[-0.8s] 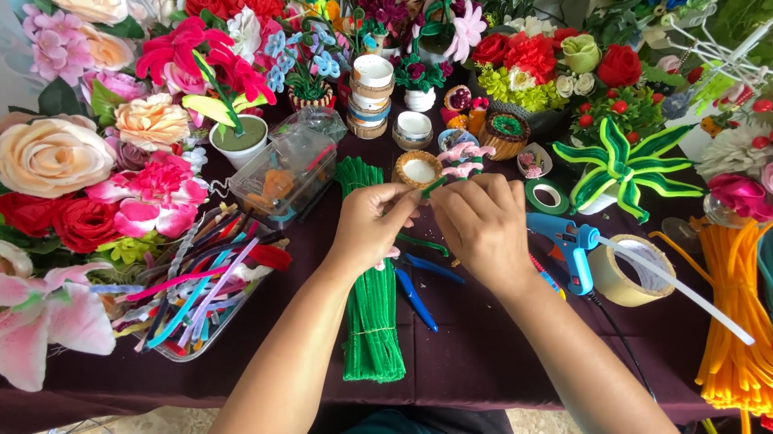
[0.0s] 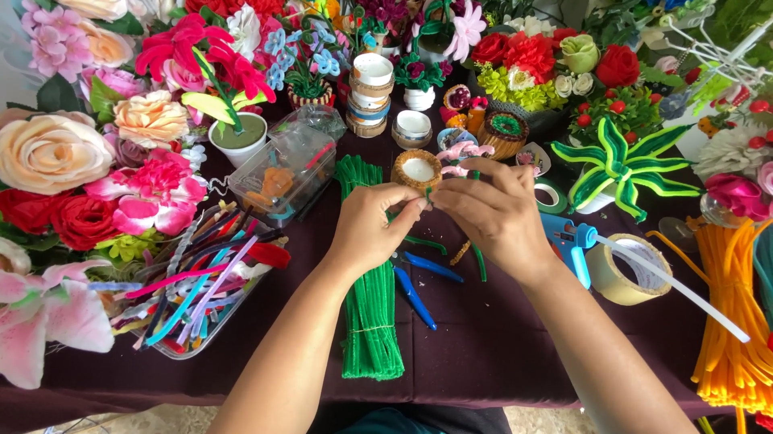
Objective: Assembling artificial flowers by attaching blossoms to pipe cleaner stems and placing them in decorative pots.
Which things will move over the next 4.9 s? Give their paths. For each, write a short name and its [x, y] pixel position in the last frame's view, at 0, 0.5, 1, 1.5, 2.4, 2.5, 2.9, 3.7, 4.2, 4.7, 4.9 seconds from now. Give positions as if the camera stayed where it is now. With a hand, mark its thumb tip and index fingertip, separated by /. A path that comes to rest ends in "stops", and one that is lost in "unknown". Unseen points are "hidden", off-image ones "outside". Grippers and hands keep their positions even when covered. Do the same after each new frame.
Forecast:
pink pipe cleaner flower with green stem: [400, 217] [402, 215] [407, 214] [396, 245] [404, 223] [403, 223] [405, 223] [439, 211] [394, 154] [416, 161] [391, 156]
left hand: [419, 202]/[427, 209] [422, 201]/[433, 203] [416, 205]/[427, 205] [424, 221]/[433, 222] [431, 215]/[442, 216] [431, 216]/[444, 216] [429, 217]/[434, 222] [437, 203]/[441, 188] [420, 185]/[414, 160] [421, 191]/[415, 168] [402, 184]/[394, 161]
right hand: [440, 197]/[435, 196] [450, 191]/[440, 189] [457, 189]/[449, 164] [441, 217]/[442, 215] [443, 207]/[439, 203] [444, 207]/[440, 204] [445, 214]/[451, 211] [455, 212]/[447, 218] [421, 213]/[416, 209] [416, 217]/[409, 221] [480, 195]/[477, 186]

